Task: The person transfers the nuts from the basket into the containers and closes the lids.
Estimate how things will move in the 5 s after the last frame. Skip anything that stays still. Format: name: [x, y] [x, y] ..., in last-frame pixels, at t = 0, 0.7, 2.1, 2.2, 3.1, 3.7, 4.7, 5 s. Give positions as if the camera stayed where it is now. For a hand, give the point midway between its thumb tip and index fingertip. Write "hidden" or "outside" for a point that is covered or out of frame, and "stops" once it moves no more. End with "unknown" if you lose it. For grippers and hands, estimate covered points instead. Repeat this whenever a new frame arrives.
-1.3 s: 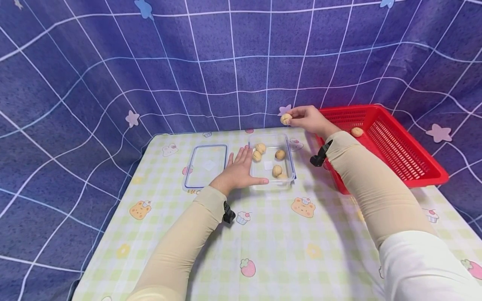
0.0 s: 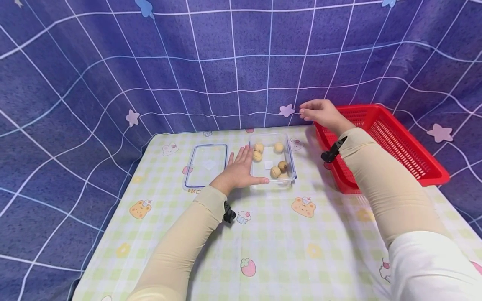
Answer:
light tan walnut: [356, 132] [356, 132] hidden hidden hidden [350, 133] [342, 121] [335, 118]
right hand: [295, 111] [328, 106] [355, 115] [355, 116] [349, 129] [345, 133] [334, 121] [328, 118]

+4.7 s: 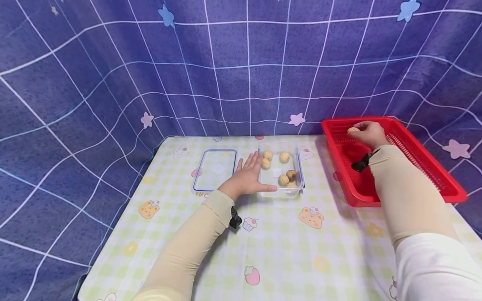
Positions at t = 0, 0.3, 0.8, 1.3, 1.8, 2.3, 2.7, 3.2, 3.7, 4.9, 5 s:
light tan walnut: [353, 131] [346, 127] [339, 126] [336, 123] [326, 123] [312, 126] [304, 130] [292, 132] [287, 136] [282, 169] [282, 169]
right hand: [346, 131] [340, 128] [332, 126] [329, 123] [318, 122] [304, 126] [296, 130] [285, 132] [280, 136] [293, 151] [293, 155]

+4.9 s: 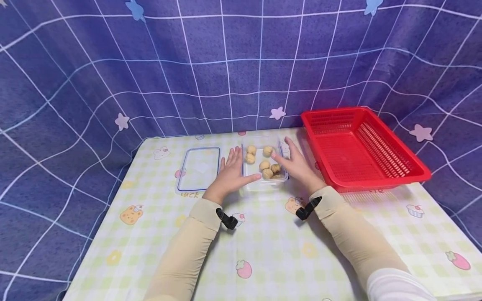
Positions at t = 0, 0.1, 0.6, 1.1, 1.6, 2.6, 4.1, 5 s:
clear plastic lid with blue rim: [199, 169] [199, 169] [199, 169] [199, 169] [199, 169] [199, 169] [195, 165] [211, 154]
right hand: [275, 145] [275, 149] [270, 154] [270, 152] [268, 142] [217, 145] [215, 158] [232, 147]

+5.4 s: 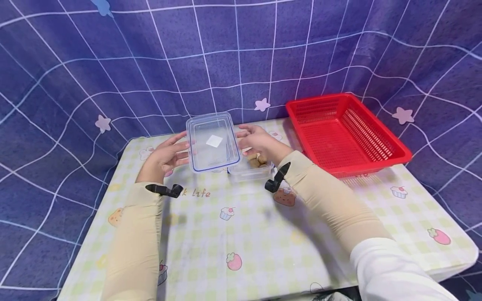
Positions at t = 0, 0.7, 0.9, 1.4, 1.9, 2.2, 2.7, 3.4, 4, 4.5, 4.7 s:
clear plastic lid with blue rim: [213, 142] [232, 135] [235, 133] [240, 129] [241, 127] [242, 124] [243, 122] [252, 141] [248, 133] [247, 137] [248, 139]
left hand: [183, 138] [202, 129] [205, 127] [204, 117] [193, 111] [200, 110] [204, 111] [208, 108] [205, 107] [209, 109] [211, 111]
right hand: [233, 136] [252, 129] [254, 126] [262, 115] [264, 112] [266, 112] [263, 112] [261, 109] [258, 110] [252, 113] [252, 116]

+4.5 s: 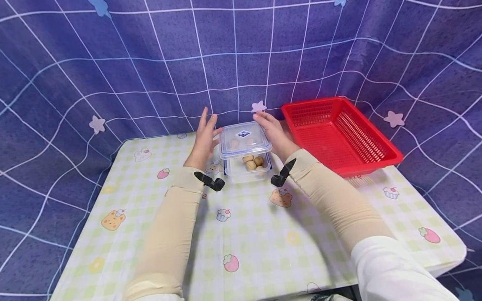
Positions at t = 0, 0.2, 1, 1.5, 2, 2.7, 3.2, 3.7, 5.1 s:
clear plastic lid with blue rim: [245, 139] [245, 141] [246, 146] [246, 149] stops
left hand: [206, 111] [209, 113] [220, 121] [224, 124] [226, 126] [227, 133] [228, 133] [228, 132] [213, 147]
right hand: [250, 115] [249, 118] [247, 127] [247, 129] [249, 135] stops

